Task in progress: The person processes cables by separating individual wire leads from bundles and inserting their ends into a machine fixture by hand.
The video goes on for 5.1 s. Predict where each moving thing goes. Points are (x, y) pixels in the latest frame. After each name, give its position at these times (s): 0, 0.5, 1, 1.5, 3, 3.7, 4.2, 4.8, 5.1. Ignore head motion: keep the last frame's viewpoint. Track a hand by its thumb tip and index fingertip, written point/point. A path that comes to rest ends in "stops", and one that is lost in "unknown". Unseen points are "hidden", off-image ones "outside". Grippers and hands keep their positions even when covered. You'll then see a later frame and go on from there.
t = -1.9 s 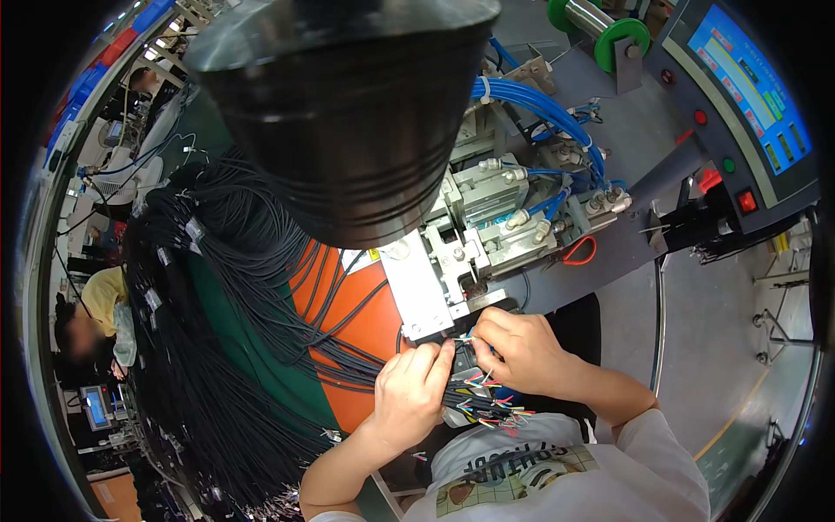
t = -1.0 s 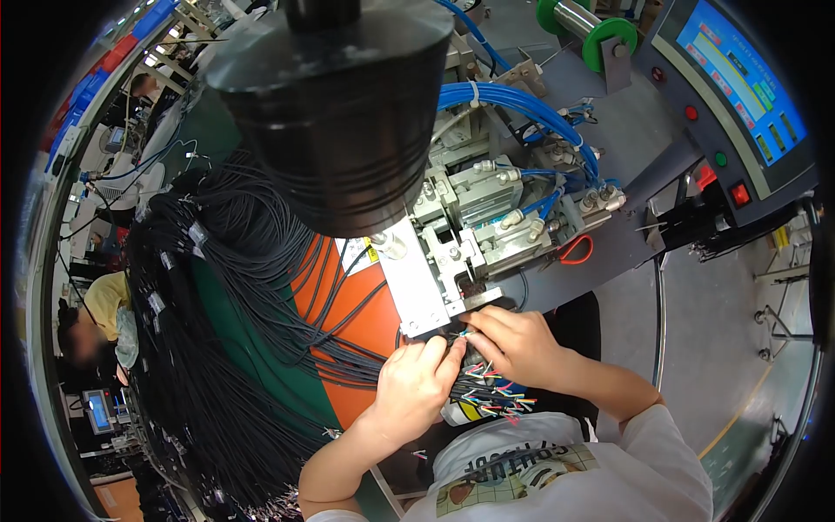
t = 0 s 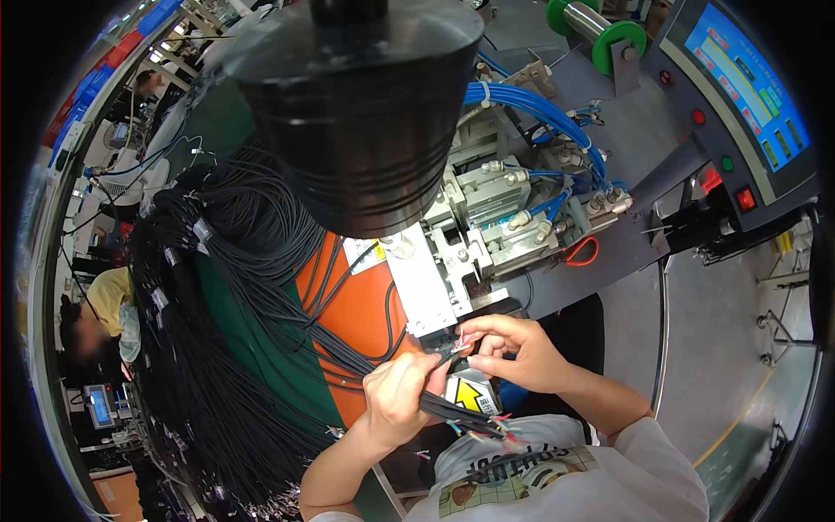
bundle of black cables with colored wire ends: (441, 407) (435, 394) (449, 402) (453, 401) (467, 393) (445, 404) (451, 400) (463, 399) (463, 401)
left hand: (443, 368)/(437, 358) (452, 363)/(447, 345) (463, 375)/(455, 366) (468, 378)/(459, 370) (451, 376)/(465, 340) (448, 373)/(448, 358) (462, 372)/(463, 351) (468, 368)/(462, 368) (448, 380)/(460, 342)
right hand: (471, 363)/(459, 331) (473, 345)/(462, 337) (468, 370)/(453, 347) (476, 354)/(467, 350) (478, 338)/(481, 332) (479, 363)/(471, 348) (474, 357)/(472, 350) (480, 352)/(475, 345) (478, 345)/(487, 344)

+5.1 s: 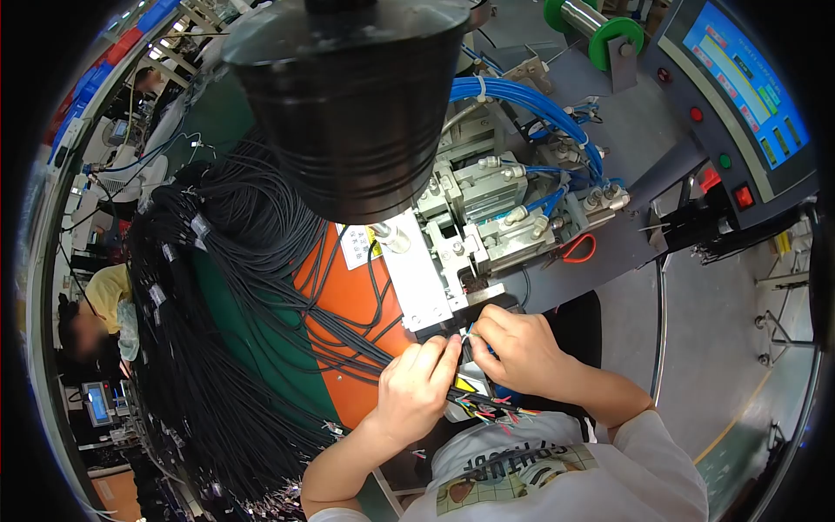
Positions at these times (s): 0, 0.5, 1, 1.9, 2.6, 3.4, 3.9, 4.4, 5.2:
bundle of black cables with colored wire ends: (459, 397) (466, 391) (465, 389) (425, 383) (432, 388) (435, 388) (465, 390) (456, 393) (451, 402)
left hand: (444, 375)/(456, 337) (450, 370)/(461, 333) (449, 371)/(460, 332) (413, 354)/(407, 334) (455, 369)/(449, 354) (459, 365)/(456, 348) (453, 370)/(459, 349) (459, 361)/(456, 357) (459, 377)/(457, 371)
right hand: (474, 341)/(483, 339) (474, 341)/(476, 330) (472, 337)/(468, 319) (480, 383)/(459, 360) (470, 387)/(455, 361) (469, 352)/(461, 344) (475, 341)/(469, 331) (480, 337)/(459, 334) (477, 355)/(471, 353)

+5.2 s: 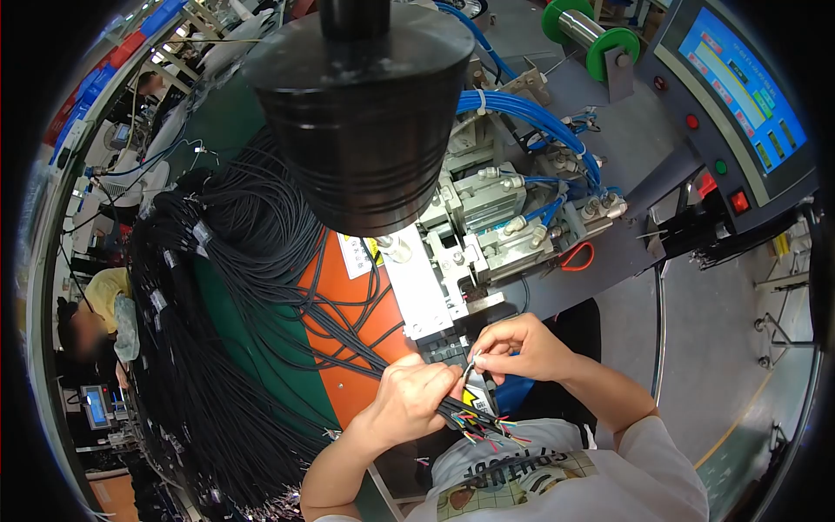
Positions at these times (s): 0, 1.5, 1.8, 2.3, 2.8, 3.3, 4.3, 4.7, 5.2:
bundle of black cables with colored wire ends: (451, 408) (449, 396) (461, 395) (436, 393) (442, 413) (431, 400) (451, 396) (457, 395) (467, 393)
left hand: (459, 384)/(457, 378) (442, 382)/(458, 344) (447, 377)/(460, 345) (425, 377)/(441, 352) (445, 396)/(446, 375) (460, 378)/(450, 368) (444, 387)/(449, 381) (445, 385)/(456, 366) (447, 385)/(465, 346)
right hand: (477, 362)/(471, 360) (474, 346)/(477, 338) (475, 348)/(477, 339) (472, 340)/(477, 332) (480, 381)/(464, 361) (478, 359)/(463, 347) (470, 370)/(458, 349) (473, 351)/(474, 344) (476, 347)/(481, 341)

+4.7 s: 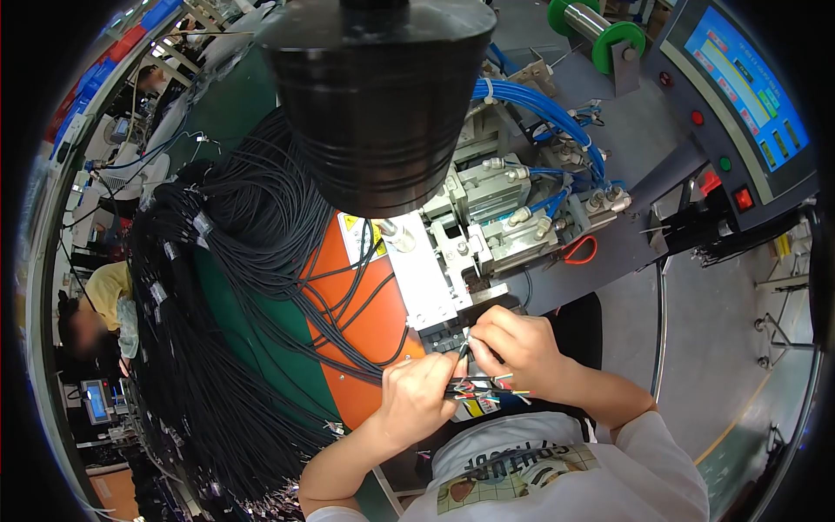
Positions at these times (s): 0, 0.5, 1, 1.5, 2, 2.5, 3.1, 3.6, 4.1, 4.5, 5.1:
bundle of black cables with colored wire ends: (459, 388) (470, 385) (473, 380) (429, 383) (423, 389) (447, 389) (428, 371) (424, 361) (464, 381) (466, 381) (473, 376)
left hand: (447, 378)/(459, 358) (449, 377)/(468, 338) (453, 369)/(464, 333) (406, 377)/(431, 343) (437, 371)/(438, 351) (448, 382)/(459, 349) (450, 371)/(450, 364) (452, 363)/(452, 371) (449, 374)/(467, 338) (450, 374)/(466, 337) (451, 371)/(466, 331)
right hand: (476, 342)/(477, 335) (479, 338)/(484, 333) (481, 335)/(480, 326) (479, 330)/(484, 326) (476, 359)/(460, 335) (479, 344)/(473, 341) (478, 343)/(459, 338) (473, 348)/(465, 343) (480, 336)/(483, 333) (478, 334)/(481, 330) (480, 341)/(479, 330)

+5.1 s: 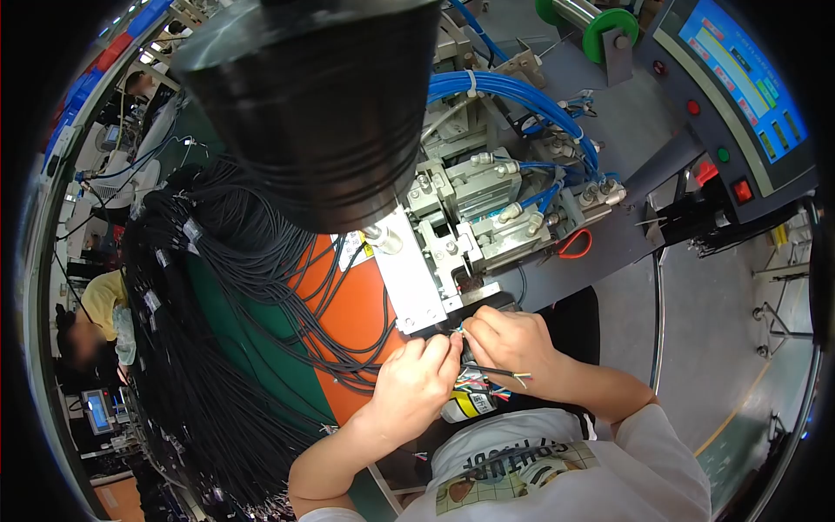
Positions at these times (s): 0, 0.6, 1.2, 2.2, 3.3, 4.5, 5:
bundle of black cables with colored wire ends: (467, 377) (449, 378) (428, 391) (454, 396) (462, 385) stops
left hand: (444, 372)/(458, 332) (432, 374)/(447, 339) (433, 377)/(441, 353) (447, 373)/(451, 361) (445, 374)/(461, 333) stops
right hand: (474, 342)/(472, 330) (467, 329)/(473, 323) (466, 358)/(454, 349) (467, 342)/(471, 339) (473, 338)/(472, 329) stops

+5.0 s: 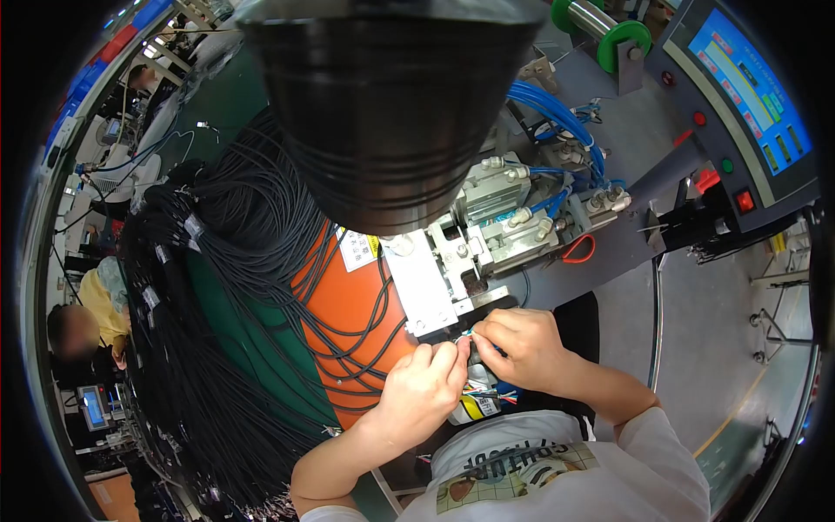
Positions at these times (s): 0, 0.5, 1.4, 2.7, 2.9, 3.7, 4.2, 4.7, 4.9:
bundle of black cables with colored wire ends: (471, 391) (473, 391) (434, 394) (443, 389) (451, 389) (454, 391) (470, 387) (429, 387) (432, 381)
left hand: (451, 378)/(469, 336) (450, 377)/(466, 334) (412, 378)/(431, 350) (460, 370)/(459, 366) (457, 373)/(458, 368) (439, 380)/(454, 340) (452, 376)/(465, 337) (411, 370)/(423, 344) (428, 360)/(429, 344)
right hand: (479, 338)/(481, 334) (480, 334)/(479, 328) (473, 336)/(477, 332) (478, 349)/(460, 349) (474, 350)/(469, 341) (479, 340)/(482, 335) (480, 340)/(479, 333) (481, 331)/(485, 323) (466, 386)/(453, 367)

